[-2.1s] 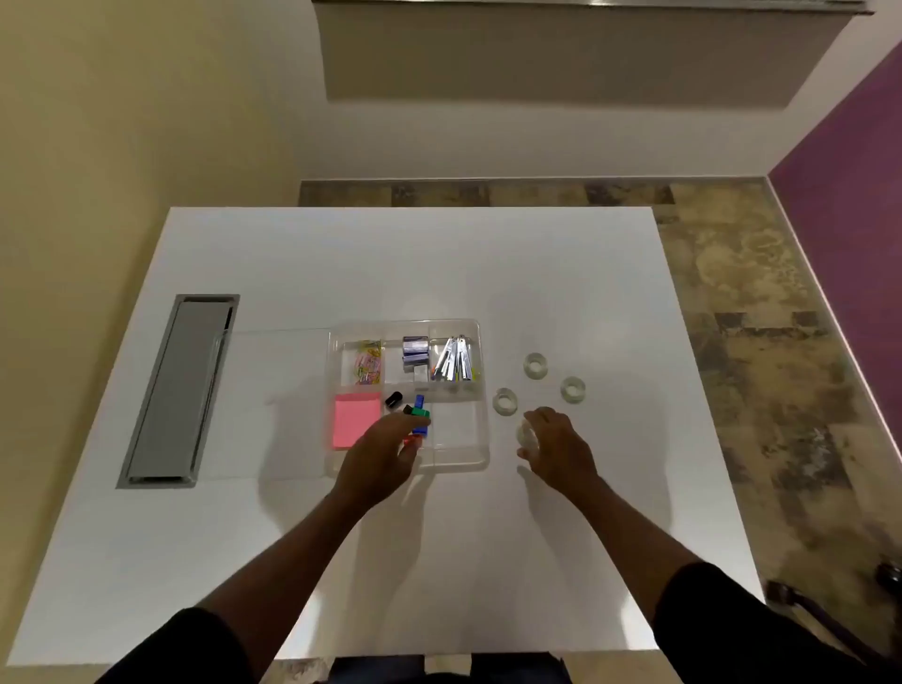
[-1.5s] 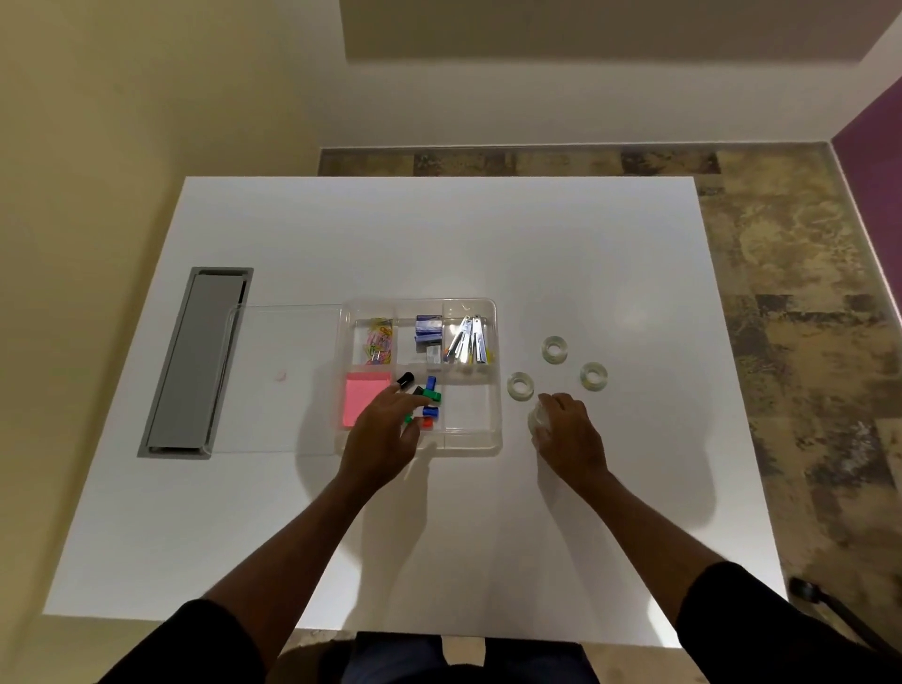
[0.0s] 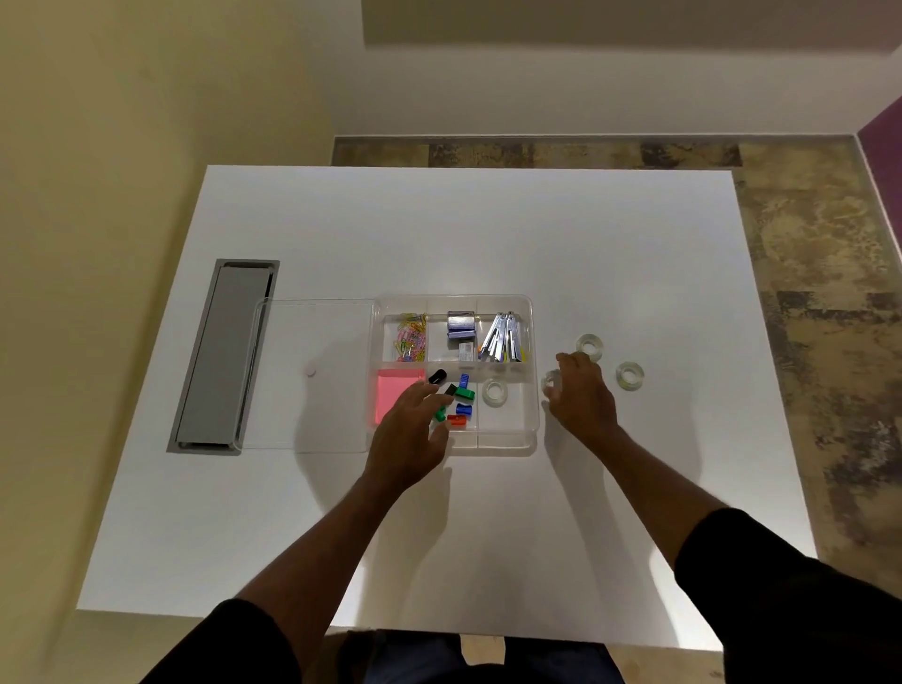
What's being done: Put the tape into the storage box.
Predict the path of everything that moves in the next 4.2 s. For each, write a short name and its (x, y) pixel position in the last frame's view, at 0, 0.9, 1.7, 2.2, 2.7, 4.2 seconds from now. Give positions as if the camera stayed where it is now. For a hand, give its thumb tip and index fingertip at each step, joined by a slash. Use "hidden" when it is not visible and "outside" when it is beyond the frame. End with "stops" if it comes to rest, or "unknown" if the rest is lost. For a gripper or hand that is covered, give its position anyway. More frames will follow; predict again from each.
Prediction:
clear tape roll: (554, 382) (527, 376) (506, 390) (499, 394) stops
clear tape roll: (630, 375) (630, 375) (630, 375) (621, 381) (612, 387) (508, 409)
left hand: (446, 427)/(449, 399) (449, 425)/(449, 391) (449, 430)/(450, 397) (462, 423)/(466, 396) (470, 424)/(471, 399) (463, 432)/(465, 401)
right hand: (554, 394)/(559, 367) (526, 393)/(524, 362) (520, 397)/(511, 372) (616, 382)/(617, 360) (628, 395)/(616, 384) (578, 387)/(581, 341)

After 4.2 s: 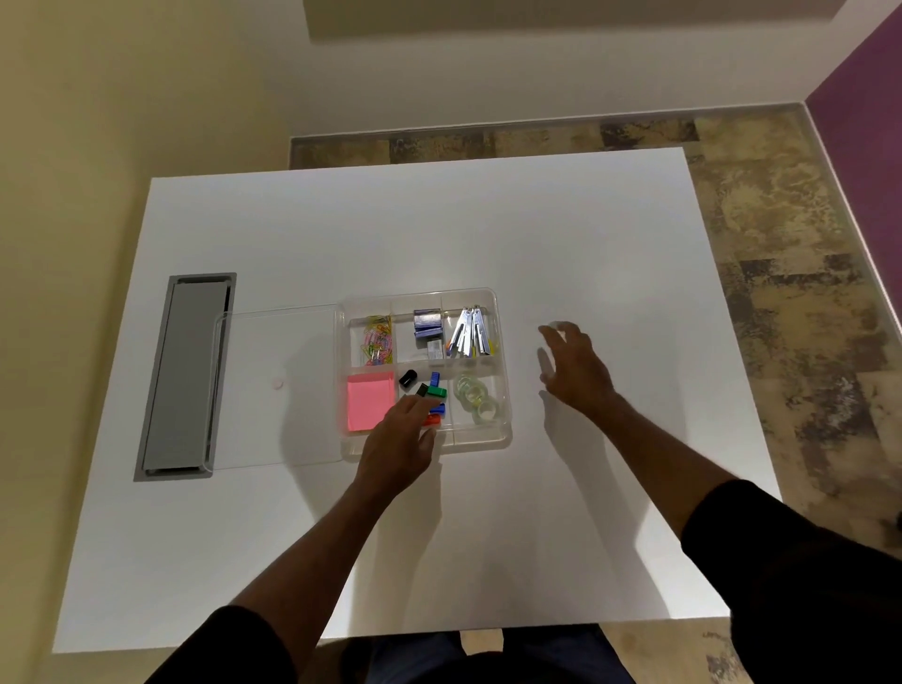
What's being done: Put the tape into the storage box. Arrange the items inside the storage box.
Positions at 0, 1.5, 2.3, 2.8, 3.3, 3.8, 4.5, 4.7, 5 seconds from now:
clear tape roll: (469, 389) (469, 389) (469, 389) (460, 380) stops
clear tape roll: (555, 333) (482, 394) (483, 394) (483, 395) (484, 396) (484, 398) (473, 387) stops
left hand: (434, 431)/(435, 400) (437, 430)/(427, 388) (452, 433)/(441, 390) (448, 437)/(447, 386) stops
right hand: (546, 375)/(546, 329) (486, 407)/(477, 380) (481, 386)/(479, 378) (470, 384)/(463, 364) (468, 378)/(463, 360) (479, 404)/(495, 387) (470, 391)/(489, 378) (462, 393)/(489, 365) (478, 396)/(493, 373)

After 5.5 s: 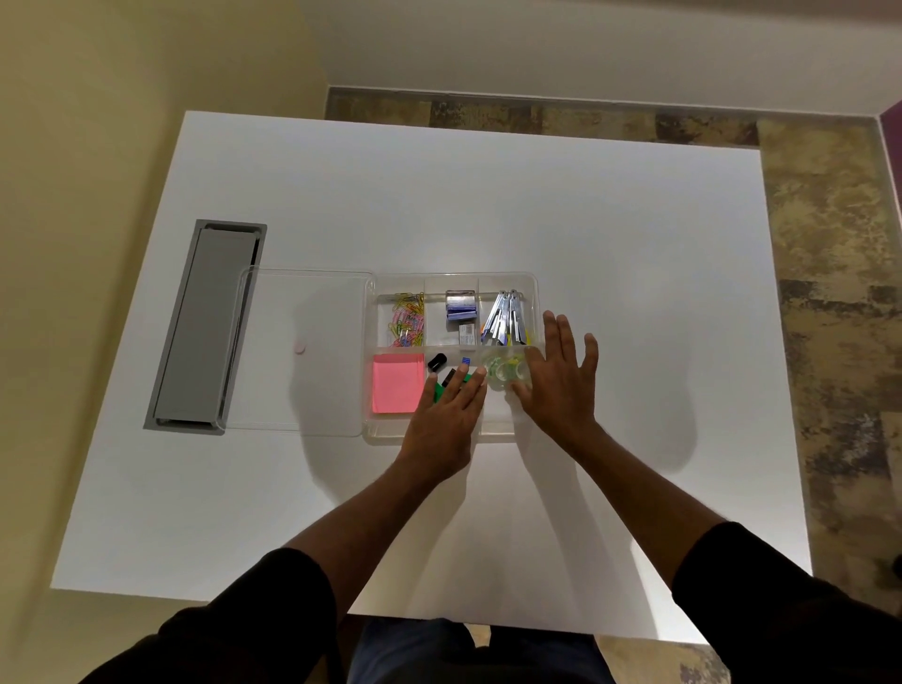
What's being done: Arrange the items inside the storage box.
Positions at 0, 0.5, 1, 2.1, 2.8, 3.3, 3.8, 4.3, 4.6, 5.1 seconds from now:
clear tape roll: (513, 374) (514, 386) (502, 389) (495, 401) stops
right hand: (513, 379)/(534, 350) (502, 409)/(511, 370) (487, 409)/(500, 373) (514, 392)/(513, 381) (524, 383)/(525, 355) (497, 408)/(505, 381) (509, 399)/(506, 392) (510, 394)/(513, 378) (512, 392)/(514, 364) (515, 380)/(512, 367)

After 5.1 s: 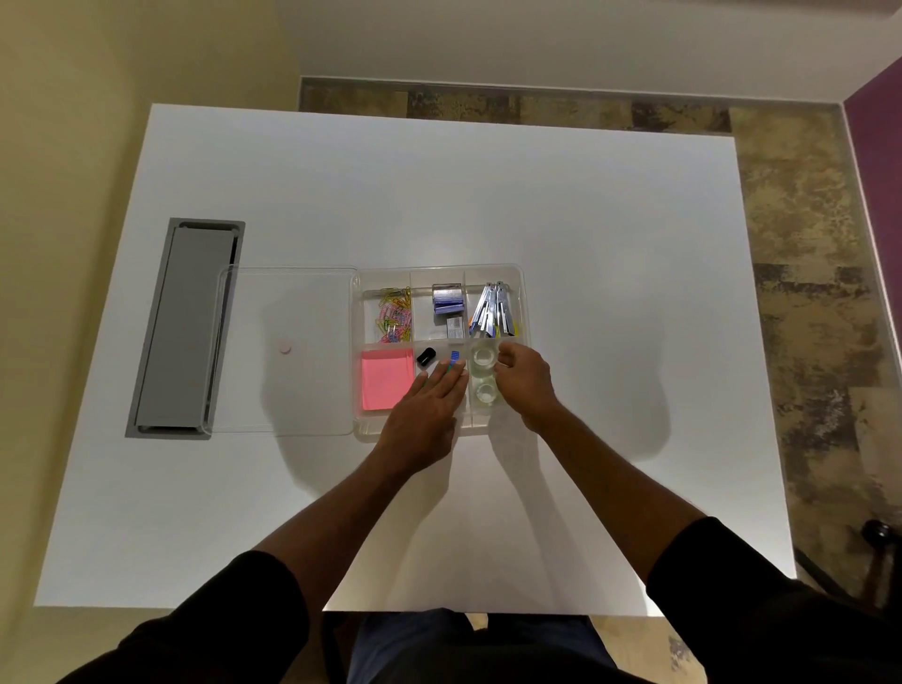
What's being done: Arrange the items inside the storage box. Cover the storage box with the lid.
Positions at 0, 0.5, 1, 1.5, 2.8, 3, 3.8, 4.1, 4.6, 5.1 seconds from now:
clear plastic lid with red dot: (285, 348) (285, 348) (285, 348) (285, 348) (285, 348) (280, 347) (260, 362) (205, 324) (278, 301) (422, 312)
left hand: (451, 416)/(463, 366) (433, 422)/(441, 370) (432, 426)/(432, 375) (426, 432)/(426, 381) (210, 421)/(180, 407) (209, 414)/(187, 399) (168, 398)/(179, 397) (122, 335)/(140, 342) (224, 341)/(220, 342) (318, 355)/(316, 349)
right hand: (504, 371)/(501, 358) (513, 388)/(512, 360) (509, 391)/(505, 366) (510, 388)/(506, 363) (297, 460)/(293, 414) (306, 460)/(299, 425) (263, 453)/(268, 407) (252, 384)/(250, 366) (364, 302)/(361, 295) (518, 326)/(528, 313)

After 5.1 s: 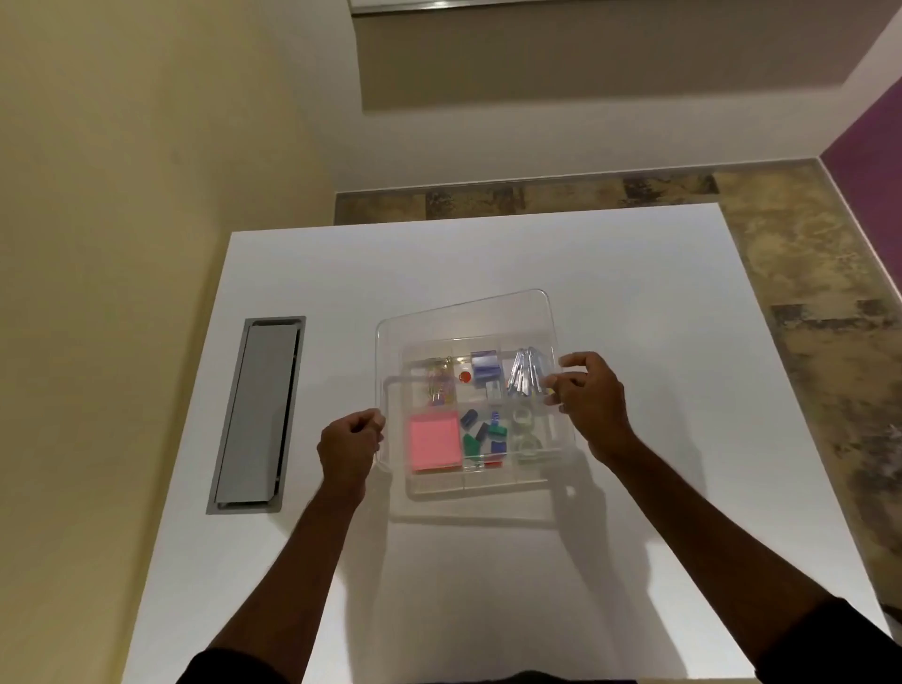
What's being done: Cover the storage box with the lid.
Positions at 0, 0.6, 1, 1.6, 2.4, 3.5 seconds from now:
clear plastic lid with red dot: (465, 377) (479, 398) stops
left hand: (380, 421)/(377, 417) (404, 436)/(394, 428) (407, 435)/(396, 425) (469, 467)/(432, 418) (470, 421)/(426, 376) (452, 428)/(409, 385)
right hand: (553, 380)/(560, 368) (563, 401)/(566, 394) (566, 402)/(569, 392) (516, 463)/(553, 403) (496, 427)/(530, 367) (503, 424)/(540, 369)

